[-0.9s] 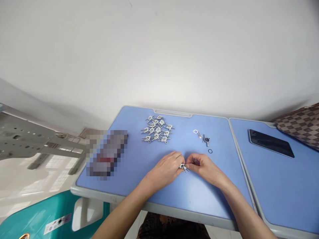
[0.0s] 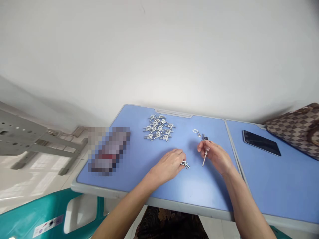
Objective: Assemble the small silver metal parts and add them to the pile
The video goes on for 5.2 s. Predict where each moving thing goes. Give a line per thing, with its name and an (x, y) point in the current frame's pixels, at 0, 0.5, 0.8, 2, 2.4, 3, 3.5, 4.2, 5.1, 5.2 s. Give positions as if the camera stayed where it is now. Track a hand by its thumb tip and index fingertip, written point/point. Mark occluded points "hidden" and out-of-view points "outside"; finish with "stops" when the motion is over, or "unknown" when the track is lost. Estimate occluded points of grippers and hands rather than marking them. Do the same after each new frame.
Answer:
small thin screwdriver: (205, 155) (199, 154) (198, 154) (199, 154) (199, 154) (200, 153) (200, 153) (198, 154) hidden hidden
right hand: (204, 140)/(200, 148) (200, 150)/(197, 149) (198, 153)/(193, 155) (196, 155)/(192, 156) (196, 155)/(192, 156) (197, 158)/(188, 147) (197, 159)/(189, 153) (199, 158)/(187, 151) (200, 155)/(198, 155) (195, 161)/(195, 162)

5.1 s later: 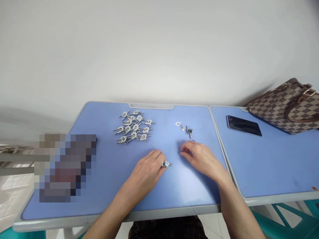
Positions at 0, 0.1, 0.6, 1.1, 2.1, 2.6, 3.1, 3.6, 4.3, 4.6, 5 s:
tiny screw: hidden (179, 147) (179, 147) (179, 147) (176, 147) (173, 152) (171, 158) (168, 164) hidden hidden hidden
right hand: (183, 153)/(182, 154) (178, 161)/(178, 162) (175, 165)/(176, 170) (183, 151)/(181, 154) (181, 148)/(178, 149) (177, 148)/(176, 148) (177, 146)/(175, 148) (171, 163)/(169, 167) stops

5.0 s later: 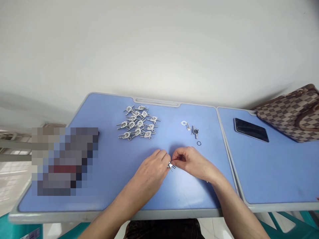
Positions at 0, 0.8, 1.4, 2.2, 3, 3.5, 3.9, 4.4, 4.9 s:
right hand: (174, 162)/(173, 166) (173, 161)/(174, 165) (173, 162)/(174, 166) (179, 157)/(176, 160) (181, 148)/(175, 141) (185, 157)/(179, 155) (180, 159)/(176, 159) (179, 161)/(175, 162) (180, 167)/(167, 156)

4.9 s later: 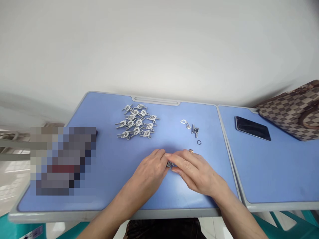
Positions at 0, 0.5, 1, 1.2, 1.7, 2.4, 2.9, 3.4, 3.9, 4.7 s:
right hand: (180, 167)/(166, 156) (180, 168)/(171, 160) (184, 165)/(169, 160) (177, 167)/(174, 164) (178, 162)/(172, 160) (177, 165)/(177, 166) (179, 165)/(169, 162) (173, 163)/(176, 165) (175, 158)/(174, 155) (182, 162)/(172, 156)

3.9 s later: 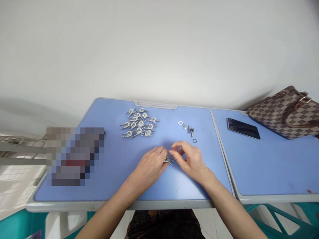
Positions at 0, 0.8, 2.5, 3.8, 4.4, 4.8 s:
left hand: (164, 161)/(166, 162) (164, 160)/(166, 161) (155, 157)/(169, 153) (172, 163)/(173, 152) (169, 147)/(164, 157) (167, 145)/(164, 153)
right hand: (172, 152)/(171, 149) (178, 154)/(169, 149) (214, 127)/(207, 125) (184, 146)/(180, 149) (172, 151)/(170, 152) (171, 150)/(170, 150)

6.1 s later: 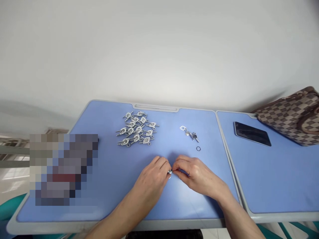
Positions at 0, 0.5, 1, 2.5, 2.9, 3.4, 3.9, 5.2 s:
right hand: (176, 170)/(174, 174) (177, 170)/(174, 173) (181, 173)/(174, 178) (183, 167)/(178, 167) (180, 172)/(173, 172) (176, 176)/(168, 172) (177, 176)/(167, 173) (175, 178)/(165, 171)

